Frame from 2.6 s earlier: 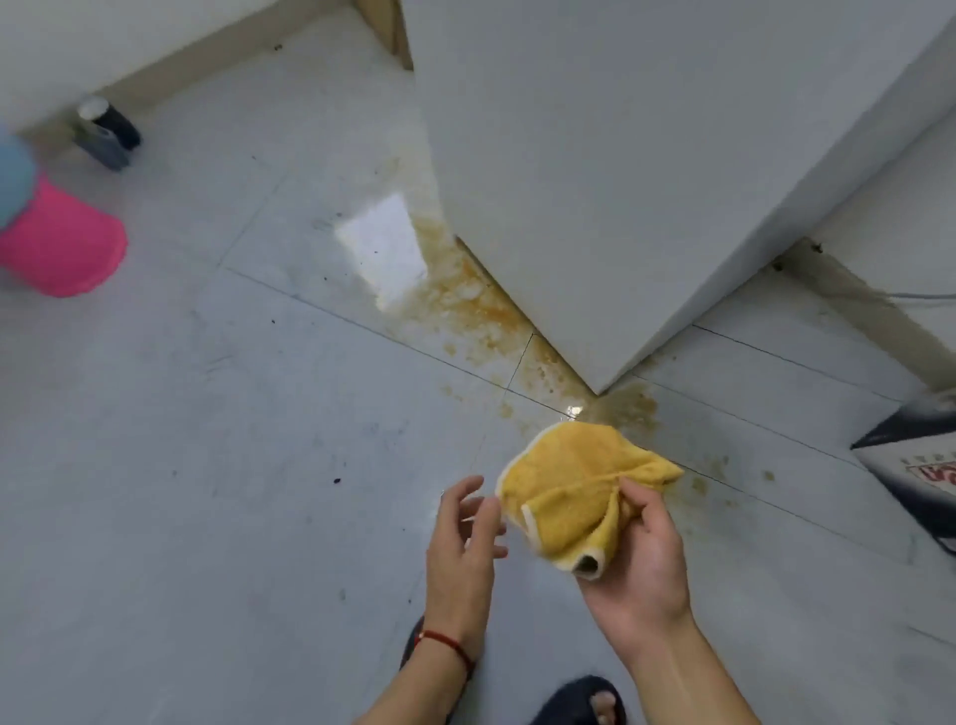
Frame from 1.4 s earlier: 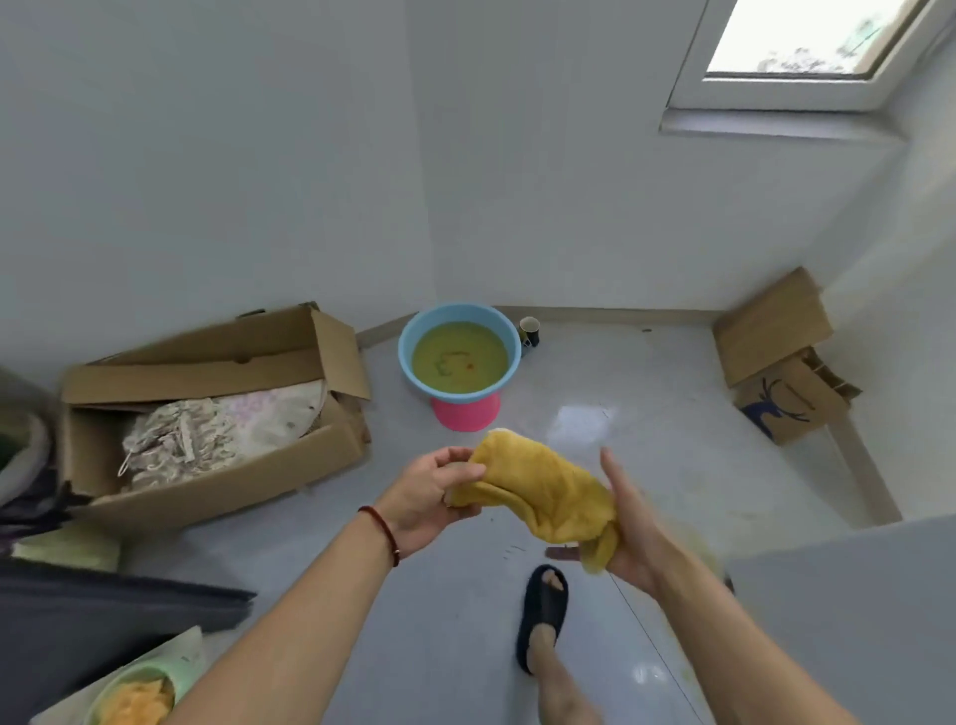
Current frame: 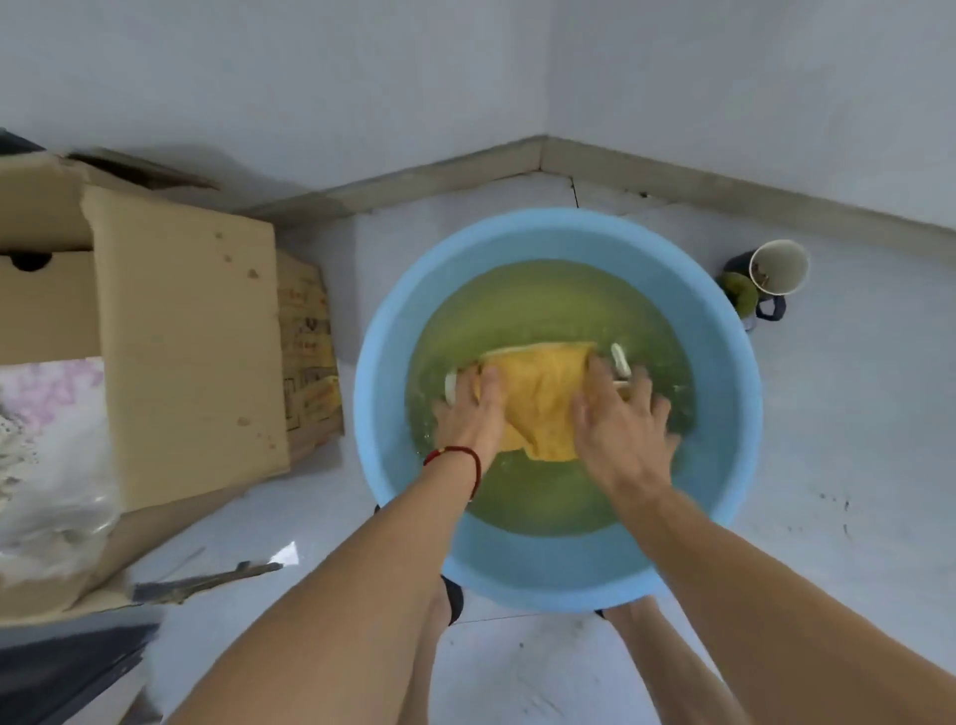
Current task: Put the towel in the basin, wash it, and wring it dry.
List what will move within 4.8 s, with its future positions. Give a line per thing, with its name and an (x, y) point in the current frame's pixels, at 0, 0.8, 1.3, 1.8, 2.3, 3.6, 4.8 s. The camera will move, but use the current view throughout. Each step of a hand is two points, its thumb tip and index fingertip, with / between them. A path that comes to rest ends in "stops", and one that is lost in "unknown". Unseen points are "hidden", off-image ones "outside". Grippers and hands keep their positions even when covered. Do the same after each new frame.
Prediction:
yellow towel with white trim: (538, 398) (533, 391) (527, 410) (539, 406) (540, 375) (588, 413) (603, 501)
left hand: (491, 367)/(472, 365) (499, 360)/(534, 394) (485, 378)/(475, 399) (507, 364)/(524, 403) (517, 353)/(541, 388) (617, 367)/(597, 401) (583, 412)/(643, 374)
right hand: (579, 394)/(590, 359) (525, 382)/(531, 352) (556, 360)/(582, 354) (535, 343)/(555, 375) (539, 342)/(536, 356) (645, 451)/(649, 332) (626, 414)/(472, 502)

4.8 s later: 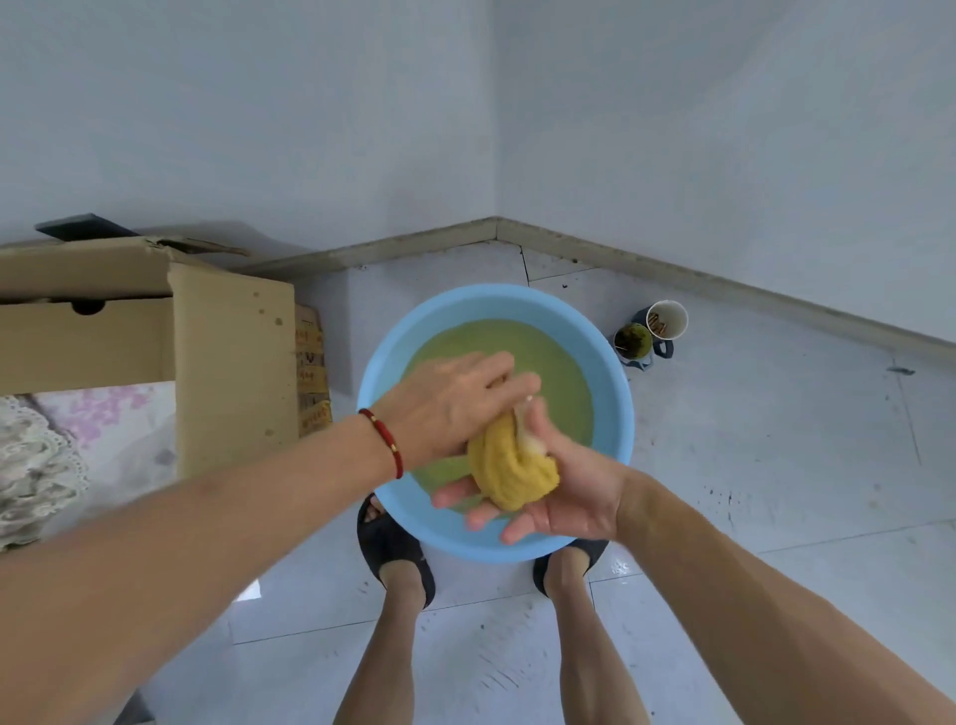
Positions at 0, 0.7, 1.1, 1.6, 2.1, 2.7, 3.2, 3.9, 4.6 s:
yellow towel with white trim: (508, 456) (502, 441) (505, 465) (521, 437) (476, 440) (480, 443) (496, 465) (486, 441) (470, 461)
left hand: (502, 413)/(531, 392) (479, 487)/(487, 470) (463, 438)/(491, 431) (490, 422)/(503, 430) (436, 420)/(447, 423) (449, 447)/(446, 445) (494, 380)/(496, 394) (462, 450)/(456, 453) (496, 536)/(514, 457)
right hand: (507, 406)/(441, 462) (497, 476)/(499, 425) (471, 482)/(476, 492) (517, 390)/(513, 417) (474, 484)/(490, 484) (482, 476)/(489, 464) (458, 474)/(426, 454) (501, 444)/(498, 449) (474, 511)/(484, 408)

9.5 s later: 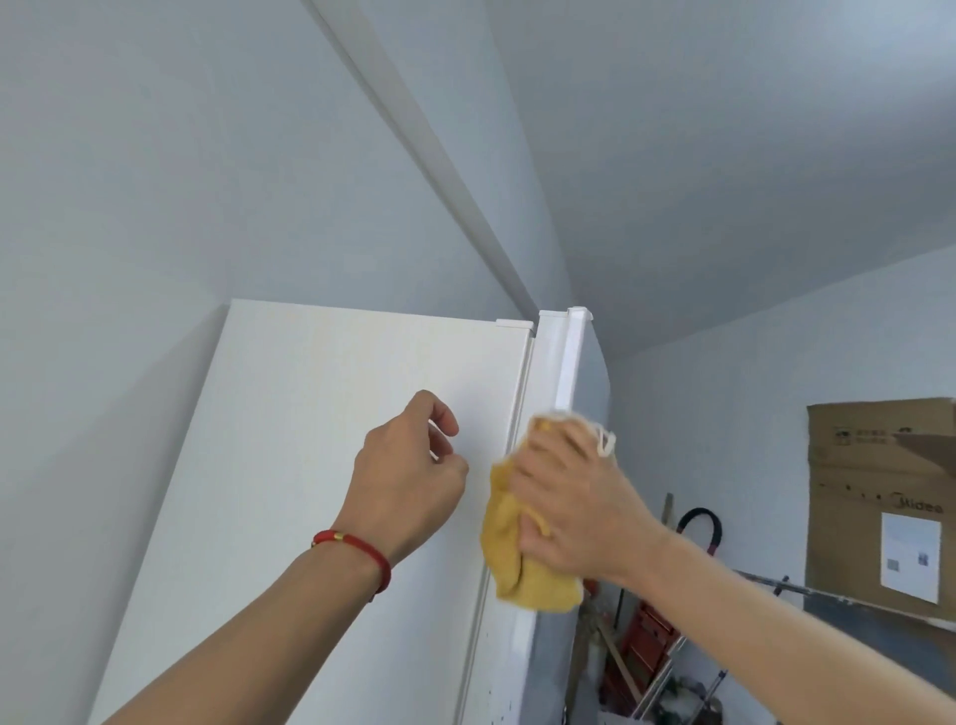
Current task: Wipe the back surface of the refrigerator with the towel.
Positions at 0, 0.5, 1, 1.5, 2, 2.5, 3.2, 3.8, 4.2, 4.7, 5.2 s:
yellow towel with white trim: (535, 516) (546, 451) (538, 459) (508, 639) outside outside outside outside outside outside outside
left hand: (443, 456)/(454, 434) (452, 462)/(462, 440) (406, 558)/(421, 542) (408, 630)/(425, 612) (381, 694)/(398, 670) outside outside outside outside outside outside
right hand: (526, 510)/(533, 484) (541, 455)/(529, 432) (527, 478)/(518, 446) (498, 652)/(497, 624) outside outside outside outside outside outside outside

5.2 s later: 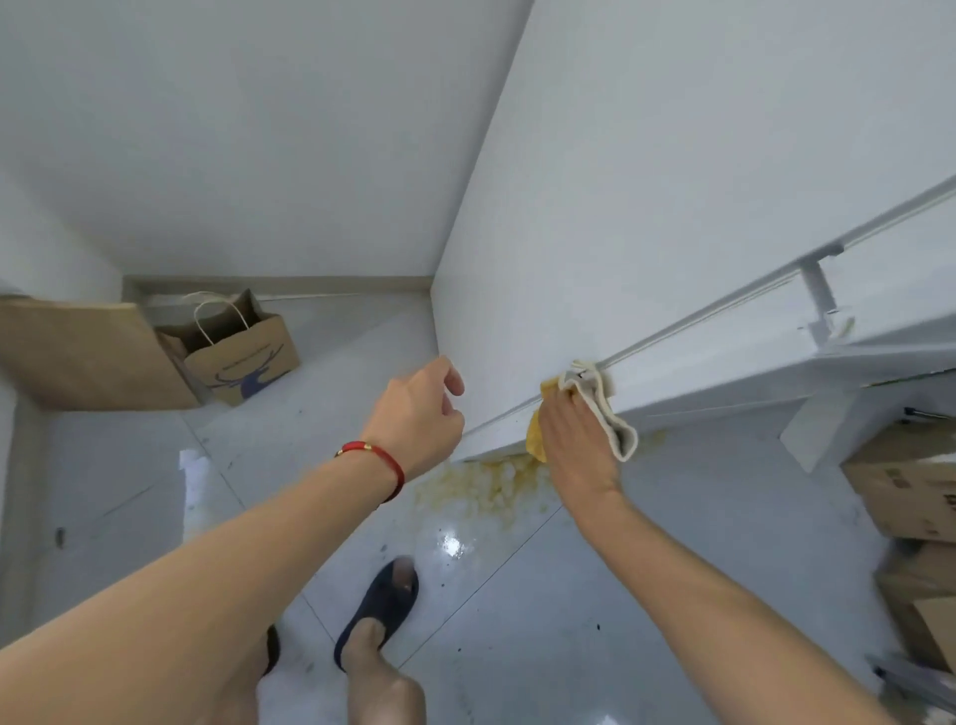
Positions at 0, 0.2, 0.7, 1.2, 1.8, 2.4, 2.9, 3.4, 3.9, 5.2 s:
yellow towel with white trim: (577, 413) (553, 421) (569, 419) (691, 378) (692, 379) (435, 436) (323, 410) (366, 414) (441, 448) (601, 394)
left hand: (438, 409)/(456, 393) (414, 445)/(431, 432) (443, 448)/(460, 439) (540, 382)/(562, 363) (557, 469)/(564, 445) (456, 400)/(466, 416) (287, 358)/(305, 313) (298, 370)/(331, 357) (355, 303)/(369, 287) (432, 383)/(442, 374)
right hand: (576, 434)/(573, 398) (547, 449)/(540, 416) (544, 438)/(539, 432) (772, 390)/(741, 384) (739, 418)/(703, 374) (487, 402)/(437, 404) (425, 343)/(400, 383) (385, 423)/(394, 389) (503, 392)/(492, 377) (606, 445)/(619, 402)

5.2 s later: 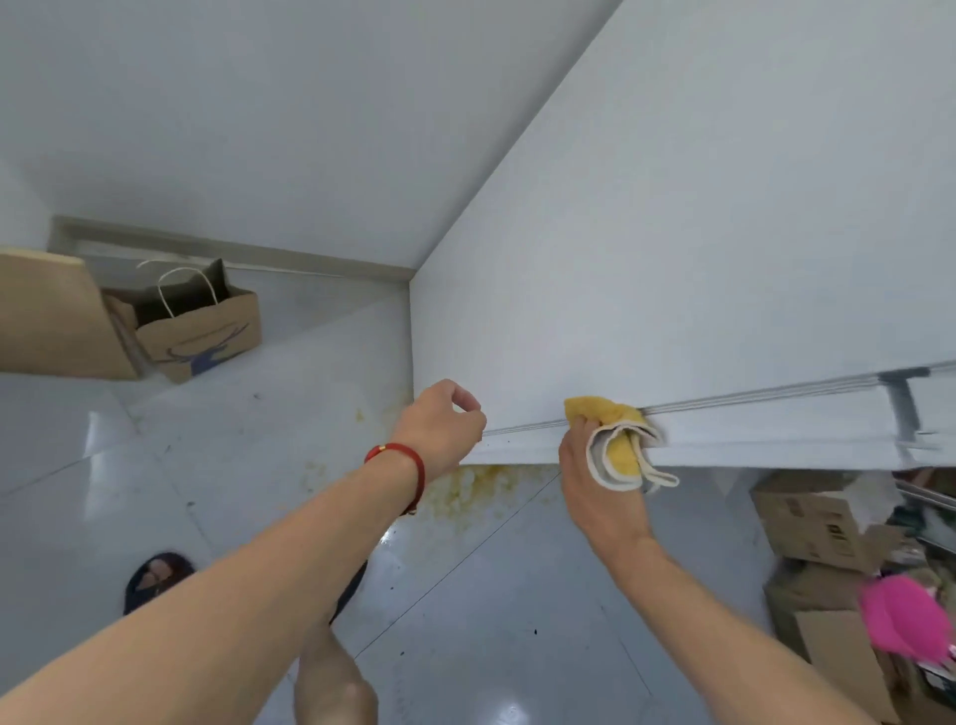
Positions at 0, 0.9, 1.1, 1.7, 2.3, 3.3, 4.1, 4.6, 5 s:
yellow towel with white trim: (615, 438) (573, 439) (511, 442) (512, 448) (569, 447) (455, 449) (448, 447) (462, 446) (442, 447)
left hand: (467, 416)/(477, 407) (443, 472)/(452, 462) (426, 463)/(437, 452) (437, 470)/(437, 447) (441, 463)/(438, 439) (389, 472)/(393, 446) (356, 487)/(363, 460) (373, 500)/(384, 468) (364, 487)/(373, 452)
right hand: (616, 488)/(633, 449) (584, 462)/(585, 431) (524, 460)/(529, 432) (516, 464)/(519, 443) (559, 473)/(545, 451) (460, 469)/(461, 453) (454, 469)/(453, 447) (464, 478)/(453, 442) (442, 487)/(418, 452)

